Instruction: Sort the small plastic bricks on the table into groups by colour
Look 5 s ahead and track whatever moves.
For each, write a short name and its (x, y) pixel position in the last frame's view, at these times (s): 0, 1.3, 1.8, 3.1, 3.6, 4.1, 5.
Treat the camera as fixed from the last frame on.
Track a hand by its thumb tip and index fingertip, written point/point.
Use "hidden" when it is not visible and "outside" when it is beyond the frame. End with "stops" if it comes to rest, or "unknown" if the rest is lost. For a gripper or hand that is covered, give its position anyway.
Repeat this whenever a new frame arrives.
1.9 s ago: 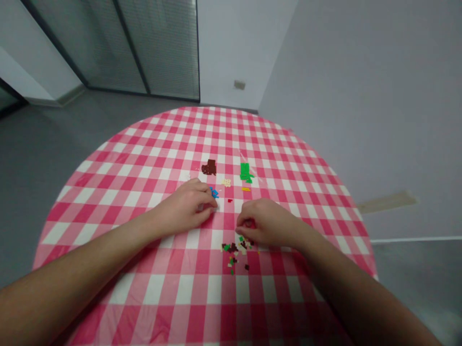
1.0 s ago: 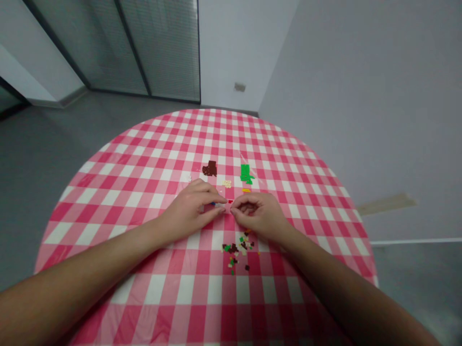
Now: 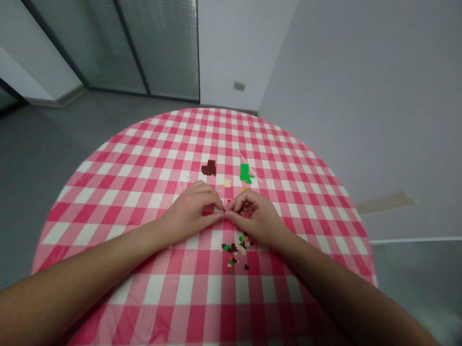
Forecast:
small brown brick: (224, 211) (194, 171) (197, 174) hidden hidden hidden hidden
small brown brick: (223, 245) (223, 245) (223, 245) hidden hidden (230, 209) (226, 204)
left hand: (227, 212)/(222, 212) (189, 170)/(193, 172) (193, 173)/(196, 176) (196, 172)/(198, 174) (195, 174)/(200, 176) (226, 210)/(228, 210) (229, 208)/(223, 206)
right hand: (225, 213)/(236, 212) (235, 202)/(237, 200) (236, 201)/(236, 200) (224, 250)/(231, 256) (228, 246)/(231, 253) (234, 214)/(228, 215) (230, 207)/(222, 205)

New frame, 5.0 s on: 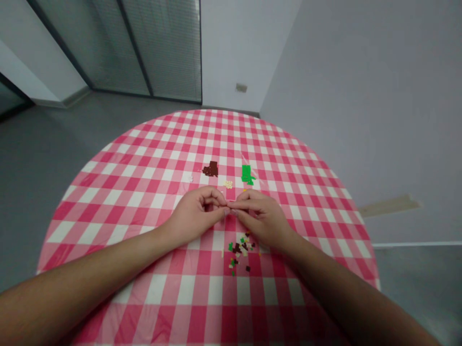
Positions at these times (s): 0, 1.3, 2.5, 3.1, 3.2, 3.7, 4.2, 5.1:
small brown brick: (228, 206) (206, 179) (206, 174) hidden hidden hidden hidden hidden
small brown brick: (248, 235) (248, 235) hidden (240, 225) (238, 212) (234, 209) (205, 170) (196, 168)
left hand: (231, 210)/(225, 207) (202, 179)/(206, 181) (201, 181)/(205, 185) (221, 209)/(230, 212) (227, 211)/(235, 212) (233, 210)/(233, 210) (202, 169)/(203, 170) (191, 170)/(196, 169)
right hand: (232, 209)/(223, 207) (243, 199)/(235, 200) (244, 229)/(240, 238) (245, 225)/(238, 232) (240, 214)/(235, 216) (235, 209)/(228, 211) (239, 200)/(230, 199) (240, 198)/(233, 196)

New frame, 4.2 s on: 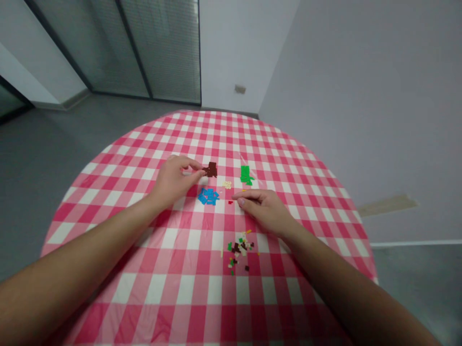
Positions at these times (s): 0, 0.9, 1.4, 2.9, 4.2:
small cream brick: hidden hidden hidden (231, 206) (234, 195)
left hand: (202, 170)/(202, 171) (191, 171)/(195, 170) (196, 175)/(203, 173) (231, 206)/(229, 207) (219, 204)/(227, 207)

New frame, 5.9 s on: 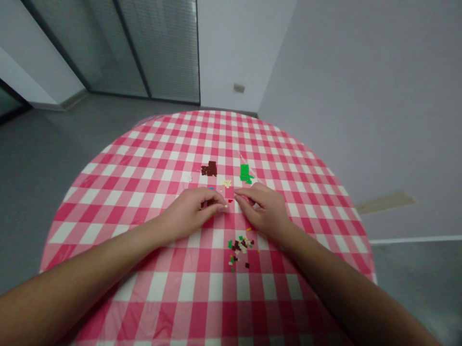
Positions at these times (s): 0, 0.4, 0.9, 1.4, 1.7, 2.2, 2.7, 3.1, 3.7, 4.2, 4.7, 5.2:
thin cream brick: (226, 205) (225, 202) (224, 202) (236, 189) (234, 189) (231, 188) hidden hidden hidden hidden hidden hidden
small green brick: (230, 242) (230, 242) (230, 242) (230, 242) (230, 242) (230, 242) (230, 242) (228, 225) (224, 203) (236, 191) (253, 177) (252, 177)
left hand: (224, 205)/(227, 210) (225, 205)/(225, 205) (224, 205)/(224, 206) (218, 193)/(220, 194) (218, 193)/(219, 195) (225, 230)/(228, 234) (229, 244)/(236, 243) (231, 242)/(234, 245) (217, 208)/(221, 210) (222, 206)/(227, 208) (221, 212)/(227, 216) (219, 213)/(227, 216)
right hand: (238, 196)/(231, 194) (229, 204)/(224, 203) (230, 207)/(223, 205) (239, 190)/(237, 191) (238, 191)/(237, 196) (237, 195)/(233, 195) (240, 192)/(233, 189) (245, 188)/(238, 185) (228, 207)/(223, 206) (239, 191)/(233, 190) (257, 177)/(253, 177) (257, 177)/(255, 178)

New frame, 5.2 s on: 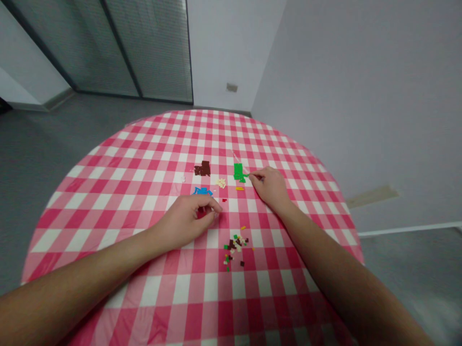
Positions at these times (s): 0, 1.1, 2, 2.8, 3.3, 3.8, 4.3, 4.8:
small green brick: (226, 248) (227, 248) (224, 209) (252, 177) (250, 175) stops
small green brick: (235, 237) (235, 237) (235, 237) (235, 237) (235, 237) (235, 237) (232, 228) (228, 218)
left hand: (213, 213)/(221, 215) (227, 250)/(229, 252) (222, 210)/(224, 210) (222, 215)/(226, 217) (222, 218)/(227, 221) (221, 227)/(229, 232) (233, 238)/(240, 241) (226, 216)/(229, 222)
right hand: (251, 175)/(248, 176) (251, 175)/(247, 177) (226, 212)/(224, 213) (255, 178)/(253, 181) (253, 176)/(251, 179) (252, 175)/(250, 178) (252, 176)/(250, 180) (250, 177)/(246, 177)

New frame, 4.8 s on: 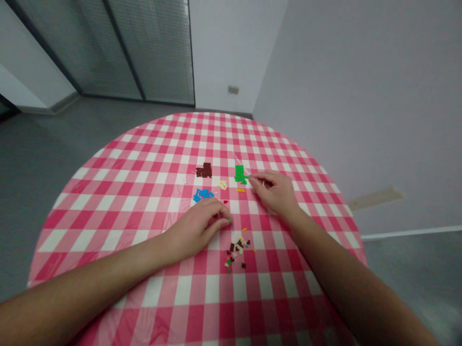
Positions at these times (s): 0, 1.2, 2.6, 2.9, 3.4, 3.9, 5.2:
small green brick: (230, 220) (228, 206) (249, 180) (246, 180) hidden hidden hidden
small brown brick: (232, 248) (232, 248) (232, 248) (232, 248) (233, 248) (223, 200) (222, 205)
left hand: (227, 218)/(230, 223) (220, 210)/(224, 210) (221, 216)/(225, 219) (223, 231)/(235, 235) (233, 247)/(233, 256) (221, 202)/(220, 202) (221, 204)/(221, 208)
right hand: (251, 179)/(248, 179) (231, 206)/(225, 205) (252, 182)/(245, 181) (252, 182)/(245, 179) (253, 179)/(248, 176) (230, 204)/(226, 206) (223, 208)/(221, 206)

